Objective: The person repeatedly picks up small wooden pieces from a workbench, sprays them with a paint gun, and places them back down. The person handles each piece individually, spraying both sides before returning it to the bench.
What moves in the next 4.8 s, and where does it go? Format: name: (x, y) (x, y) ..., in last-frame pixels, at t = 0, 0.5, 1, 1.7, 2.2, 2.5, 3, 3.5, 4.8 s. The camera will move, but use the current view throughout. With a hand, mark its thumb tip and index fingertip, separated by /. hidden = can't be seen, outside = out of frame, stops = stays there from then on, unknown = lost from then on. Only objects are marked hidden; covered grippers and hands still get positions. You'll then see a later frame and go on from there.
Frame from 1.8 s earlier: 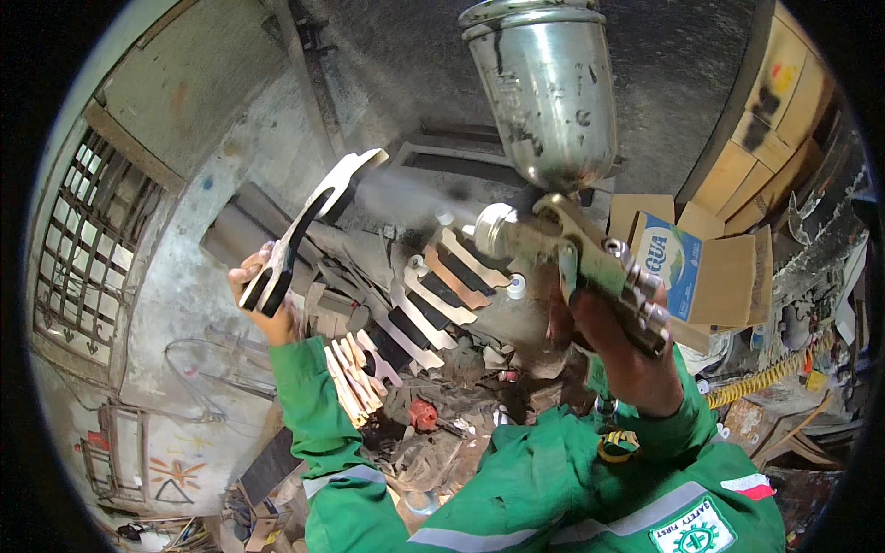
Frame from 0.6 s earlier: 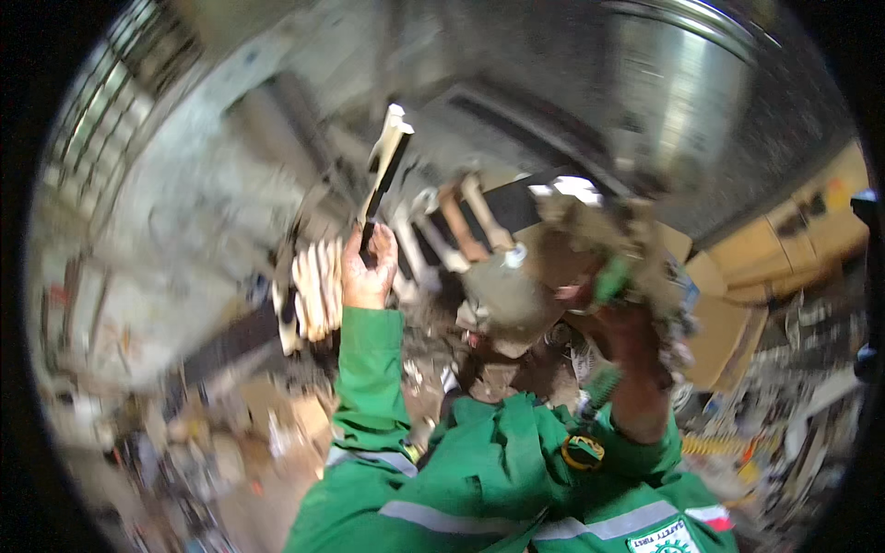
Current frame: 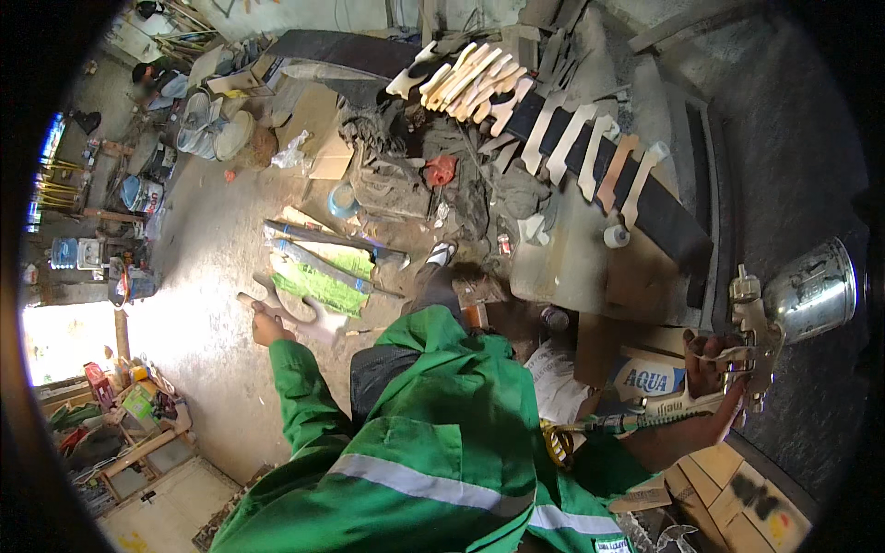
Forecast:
metal paint spray gun with cup: (767, 325) (758, 293) (769, 334) (742, 258) (738, 288) (723, 288) (715, 278) (712, 261) (744, 268)
notched wooden bracket piece: (293, 310) (332, 104) (395, 80) (389, 57) stops
notched wooden bracket piece: (445, 71) (445, 71) (445, 71) (445, 71) (445, 71) (453, 73) (451, 69) (446, 58) (667, 30)
left hand: (254, 298)/(261, 296) (331, 84)/(329, 87) (409, 55)/(393, 64) (431, 96)/(433, 93) (435, 121)/(436, 122) (440, 115)/(439, 122) (449, 110)/(443, 124) (450, 95)/(440, 112) outside/(602, 4)
right hand: (754, 378)/(753, 343) (731, 332)/(719, 296) (723, 367)/(736, 375) (698, 276)/(702, 301) (692, 315)/(682, 304) (686, 318)/(677, 300) (679, 298)/(672, 285) (676, 280)/(670, 271) (647, 289)/(658, 296)

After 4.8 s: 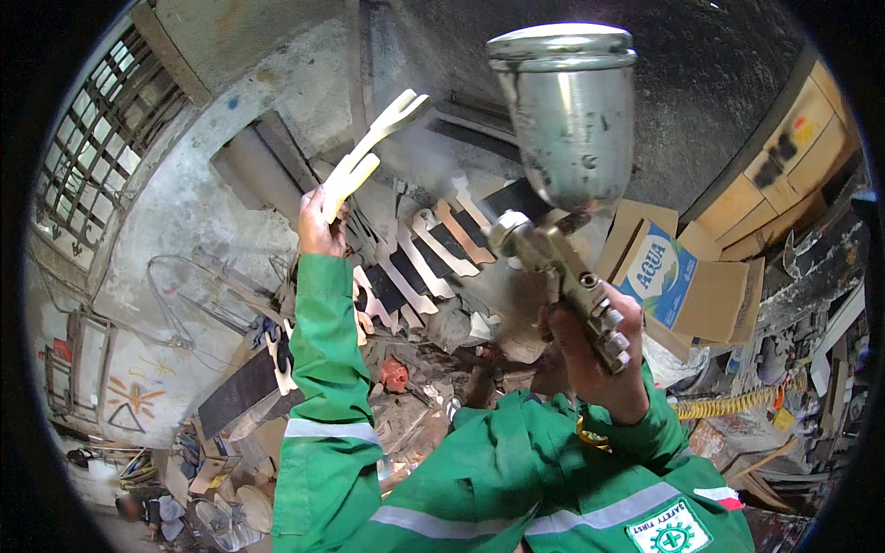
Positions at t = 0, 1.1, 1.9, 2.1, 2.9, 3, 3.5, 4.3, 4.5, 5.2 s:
metal paint spray gun with cup: (564, 221) (565, 271) (540, 285) (554, 272) (589, 207) (583, 209) (529, 229) (538, 244) (518, 244) (534, 237)
notched wooden bracket piece: (365, 149) (329, 205) (347, 239) (351, 227) (368, 230) (386, 224) (452, 265) (321, 195) (330, 193) (343, 193)
left hand: (317, 188)/(325, 188) (280, 229)/(294, 219) (316, 245)/(310, 238) (315, 253)/(308, 237) (340, 271)/(334, 258) (377, 287)/(367, 274) (433, 263)/(420, 236) (322, 236)/(307, 238) (328, 235)/(313, 244) (332, 232)/(314, 246)
right hand: (549, 315)/(558, 303) (570, 365)/(558, 355) (548, 383)/(546, 360) (560, 366)/(550, 347) (557, 272)/(563, 254) (547, 272)/(550, 250) (500, 297)/(508, 285) (528, 339)/(529, 326) (512, 341)/(517, 325) (536, 330)/(530, 319)

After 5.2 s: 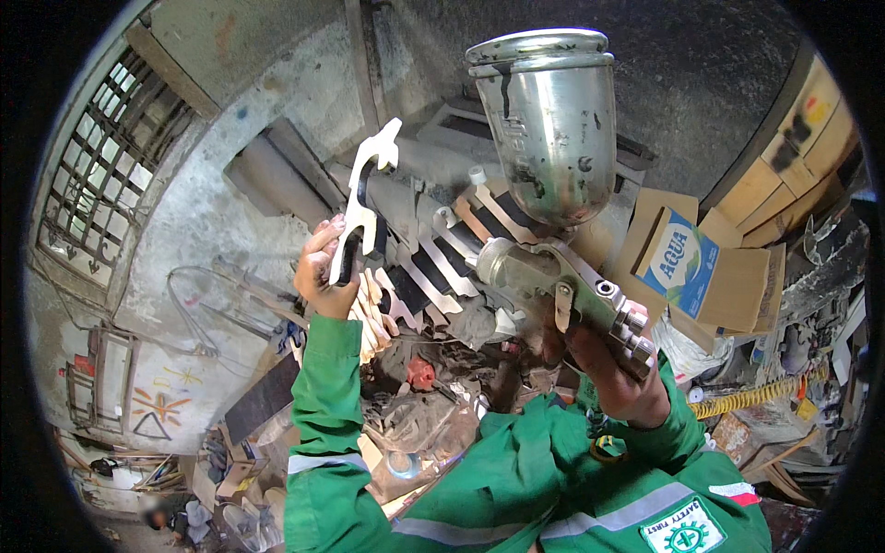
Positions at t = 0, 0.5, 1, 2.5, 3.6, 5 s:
metal paint spray gun with cup: (556, 242) (581, 218) (507, 232) (564, 202) (616, 205) (583, 199)
notched wooden bracket piece: (358, 200) (360, 202) (376, 194) (357, 203) (296, 403) (287, 383)
left hand: (349, 241)/(332, 256) (355, 212)/(336, 219) (372, 206)/(355, 211) (346, 245)/(351, 239) (279, 389)/(279, 390) (372, 365)/(359, 331)
right hand: (560, 338)/(555, 327) (570, 314)/(559, 280) (502, 316)/(511, 307) (545, 319)/(548, 280) (635, 250)/(622, 240) (589, 243)/(590, 232)

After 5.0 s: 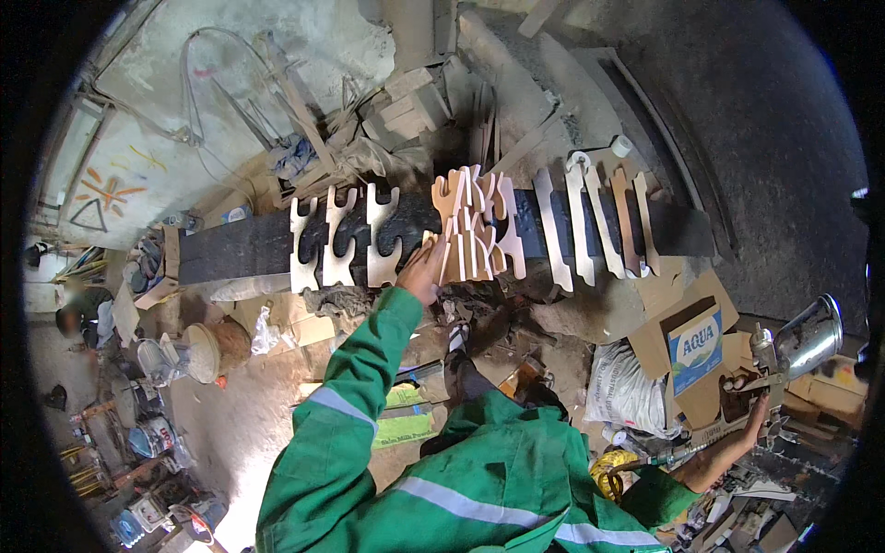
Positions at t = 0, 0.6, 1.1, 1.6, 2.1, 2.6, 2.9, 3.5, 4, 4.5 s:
metal paint spray gun with cup: (777, 368) (778, 382) (799, 406) (798, 424) (766, 416) (775, 443) (771, 450) (772, 443) (785, 433) (783, 416)
notched wooden bracket piece: (441, 228) (480, 158) (611, 103) (640, 130) (640, 140) (576, 131) (588, 125) (585, 161) (620, 155) (625, 169)
left hand: (429, 279)/(442, 235) (436, 214)/(443, 187) (582, 136)/(601, 136) (621, 159)/(629, 163) (632, 148)/(631, 152) (567, 119)/(573, 129) (572, 136)/(582, 140) (588, 193)/(605, 162) (594, 204)/(632, 187) (610, 227)/(640, 213)
right hand: (763, 402)/(757, 379) (760, 432)/(753, 397) (751, 454)/(762, 439) (758, 453)/(766, 444) (720, 472)/(727, 459) (732, 493)/(734, 481) (729, 500)/(734, 480) (724, 498)/(734, 484) (743, 472)/(758, 450) (744, 453)/(749, 447)

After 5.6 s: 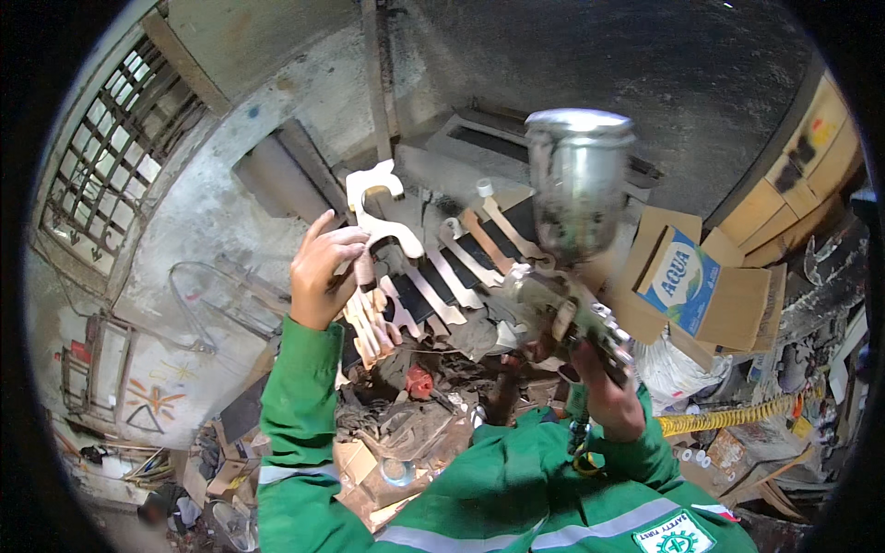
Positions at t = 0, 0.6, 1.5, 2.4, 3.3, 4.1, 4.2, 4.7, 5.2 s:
metal paint spray gun with cup: (573, 270) (565, 260) (585, 243) (595, 254) (657, 220) (603, 188) (601, 189) (649, 227) (702, 244)
notched wooden bracket piece: (371, 221) (346, 216) (331, 223) (352, 216) (282, 387) (278, 394) stops
notched wooden bracket piece: (357, 330) (357, 330) (357, 330) (357, 330) (357, 330) (357, 330) (357, 330) (358, 328) (311, 312)
left hand: (360, 252)/(357, 249) (348, 237)/(331, 252) (315, 255)/(294, 260) (339, 255)/(341, 253) (252, 373)/(258, 374) (273, 380)/(266, 384) (267, 377)/(256, 381) (387, 368)/(367, 337) (323, 353)/(313, 342)
right hand: (579, 329)/(568, 327) (542, 359)/(542, 325) (578, 325)/(575, 325) (583, 360)/(579, 342) (669, 288)/(666, 267) (575, 247)/(602, 229) (584, 244)/(611, 225) (641, 308)/(665, 277) (705, 303)/(690, 284)

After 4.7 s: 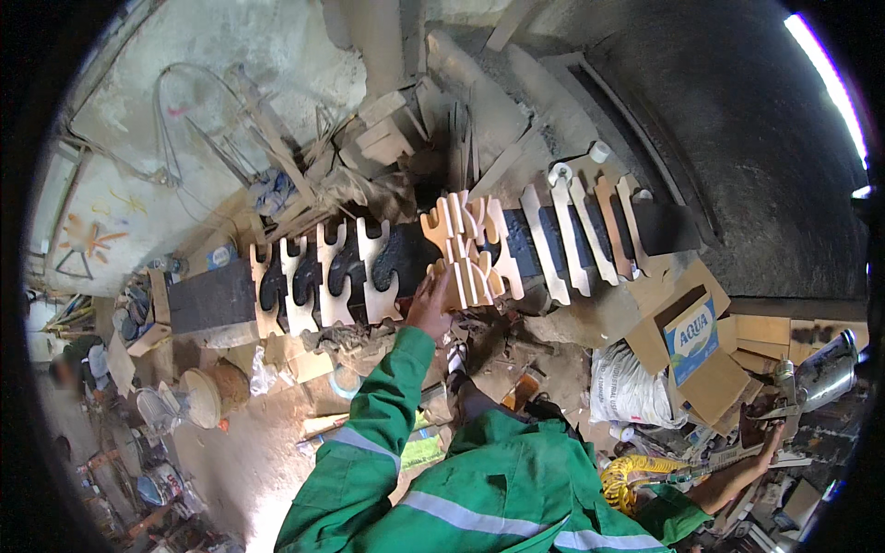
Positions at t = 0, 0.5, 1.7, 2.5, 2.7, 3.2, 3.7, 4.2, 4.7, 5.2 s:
metal paint spray gun with cup: (799, 394) (792, 400) (779, 397) (774, 414) (766, 414) (785, 424) (777, 425) (761, 423) (760, 361) (746, 372)
notched wooden bracket piece: (442, 253) (434, 232) (615, 141) (565, 147) (573, 148) (578, 153) (588, 176) (622, 185) (696, 307) (739, 387)
left hand: (447, 310)/(444, 266) (420, 297)/(401, 270) (569, 142)/(570, 138) (520, 131)/(523, 130) (530, 140)/(536, 136) (539, 188)/(540, 169) (540, 196)/(552, 176) (556, 227)/(590, 209) (648, 360)/(648, 339) (744, 386)/(752, 349)
right hand: (776, 437)/(781, 416) (775, 433)/(771, 412) (745, 440)/(743, 435) (743, 460)/(742, 452) (735, 464)/(735, 455) (750, 468)/(751, 456) (743, 474)/(746, 458) (731, 468)/(736, 462) (728, 390)/(729, 380) (712, 412)/(712, 395)

